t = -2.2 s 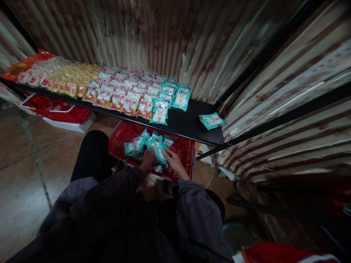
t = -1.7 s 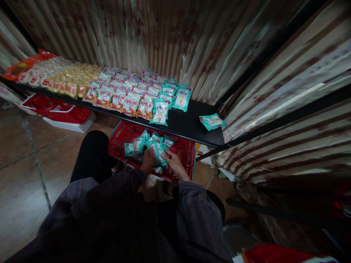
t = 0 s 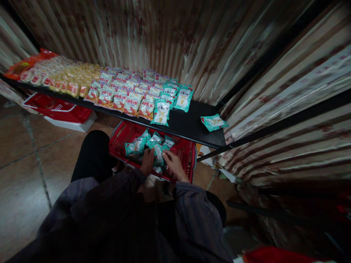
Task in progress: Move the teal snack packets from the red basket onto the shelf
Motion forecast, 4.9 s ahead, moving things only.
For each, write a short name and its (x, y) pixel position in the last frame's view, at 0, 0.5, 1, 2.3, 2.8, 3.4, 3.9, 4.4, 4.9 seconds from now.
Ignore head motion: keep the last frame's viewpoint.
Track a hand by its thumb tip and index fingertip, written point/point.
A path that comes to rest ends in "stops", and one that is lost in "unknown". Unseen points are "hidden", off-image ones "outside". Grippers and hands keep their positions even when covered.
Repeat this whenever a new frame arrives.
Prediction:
teal snack packet: (157, 153) (160, 150) (164, 148) (165, 148) (164, 148) (167, 149) (173, 147) stops
left hand: (152, 148)/(155, 149) (154, 149)/(157, 146) (159, 150)/(160, 147) (163, 150)/(161, 148) (160, 149)/(161, 151) (165, 152)/(163, 149) (168, 149)/(166, 145) (167, 144)/(166, 145) (167, 142)/(169, 144)
right hand: (163, 154)/(161, 152) (163, 153)/(163, 148) (161, 153)/(161, 148) (167, 153)/(165, 148) (167, 153)/(165, 148) (175, 147)/(168, 151) (182, 147)/(174, 150) (179, 148)/(174, 152) (182, 147)/(177, 152)

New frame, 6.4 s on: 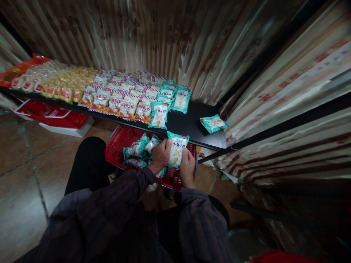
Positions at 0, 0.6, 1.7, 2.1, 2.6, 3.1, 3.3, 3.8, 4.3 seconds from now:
teal snack packet: (177, 149) (179, 145) (178, 132) (180, 130) (179, 127) (185, 122) (187, 119) (186, 116) (185, 115)
left hand: (169, 140)/(171, 147) (171, 142)/(173, 144) (171, 128)/(172, 132) (173, 126)/(173, 125) (172, 128)/(171, 124) (177, 123)/(175, 118) (178, 121)/(176, 116) (181, 122)/(178, 115) (180, 125)/(176, 115)
right hand: (185, 150)/(179, 154) (187, 146)/(180, 150) (188, 141)/(184, 137) (186, 138)/(185, 136) (185, 137)/(184, 135) (190, 129)/(189, 129) (192, 127)/(191, 126) (190, 122)/(190, 123) (189, 122)/(189, 122)

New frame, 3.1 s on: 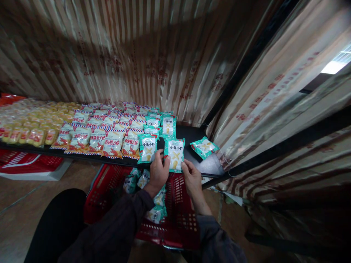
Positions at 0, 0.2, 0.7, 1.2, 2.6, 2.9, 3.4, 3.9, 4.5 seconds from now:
teal snack packet: (175, 154) (177, 151) (176, 146) (173, 144) (173, 134) (172, 133) (171, 131) stops
left hand: (168, 157)/(164, 151) (168, 154)/(165, 148) (171, 155)/(166, 146) (171, 156)/(165, 145) (172, 148)/(171, 137) (171, 147)/(170, 135) stops
right hand: (182, 163)/(180, 160) (183, 159)/(182, 157) (181, 154)/(180, 152) (179, 151)/(179, 150) (178, 141)/(177, 141) (178, 139)/(176, 139) (177, 137)/(175, 137) stops

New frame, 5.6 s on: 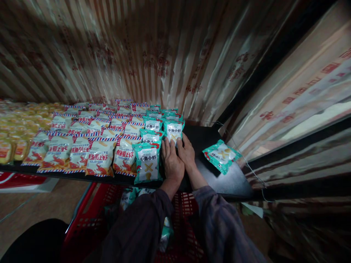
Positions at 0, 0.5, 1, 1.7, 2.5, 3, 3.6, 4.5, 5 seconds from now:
left hand: (176, 151)/(173, 140) (174, 152)/(172, 140) (175, 149)/(168, 139) (175, 150)/(172, 139) (176, 150)/(172, 140) (176, 149)/(172, 140) (183, 157)/(181, 147) (183, 193)/(187, 180) (170, 219)/(175, 206)
right hand: (179, 139)/(180, 132) (178, 139)/(179, 134) (172, 141)/(182, 131) (173, 140)/(181, 132) (173, 142)/(180, 132) (175, 143)/(184, 135) (181, 152)/(185, 141) (184, 182)/(179, 169) (178, 209)/(171, 189)

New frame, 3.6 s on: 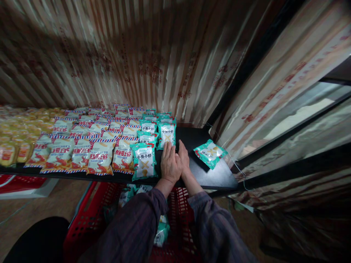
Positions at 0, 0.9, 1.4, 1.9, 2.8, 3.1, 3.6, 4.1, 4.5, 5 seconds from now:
teal snack packet: hidden hidden hidden (155, 204) (157, 207) (162, 209) (160, 214) (161, 214) (167, 225) (165, 226)
left hand: (176, 155)/(175, 146) (176, 186)/(179, 175) (165, 211)/(170, 200) (153, 220)/(156, 214) (152, 216)/(150, 208) (158, 220)/(156, 209) (157, 226)/(151, 211) (152, 229)/(150, 216) (160, 241)/(157, 228) (164, 239)/(161, 231)
right hand: (174, 151)/(178, 142) (178, 177)/(173, 166) (172, 202)/(166, 185) (162, 220)/(158, 199) (160, 210)/(156, 201) (166, 211)/(163, 200) (168, 215)/(163, 200) (170, 209)/(174, 194) (174, 210)/(175, 195) (171, 214)/(172, 197)

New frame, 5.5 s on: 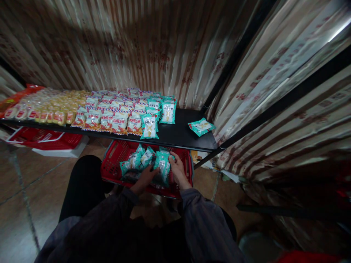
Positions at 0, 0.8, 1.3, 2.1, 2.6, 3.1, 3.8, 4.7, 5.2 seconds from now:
teal snack packet: (162, 166) (157, 166) (157, 166) (157, 162) (156, 160) (154, 159) (158, 159) (156, 161) (159, 161)
left hand: (160, 168)/(160, 167) (155, 166)/(153, 170) (154, 166)/(154, 169) (151, 164)/(152, 165) (159, 166)/(155, 165) (162, 169)/(159, 165) (161, 166)/(158, 161) (158, 166)/(157, 163) (160, 170)/(160, 163)
right hand: (169, 156)/(169, 152) (164, 161)/(166, 154) (162, 160)/(162, 163) (160, 160)/(161, 163) (160, 161)/(159, 160) (158, 163)/(161, 157) (159, 161)/(160, 160) (158, 162)/(157, 163) (162, 159)/(161, 161)

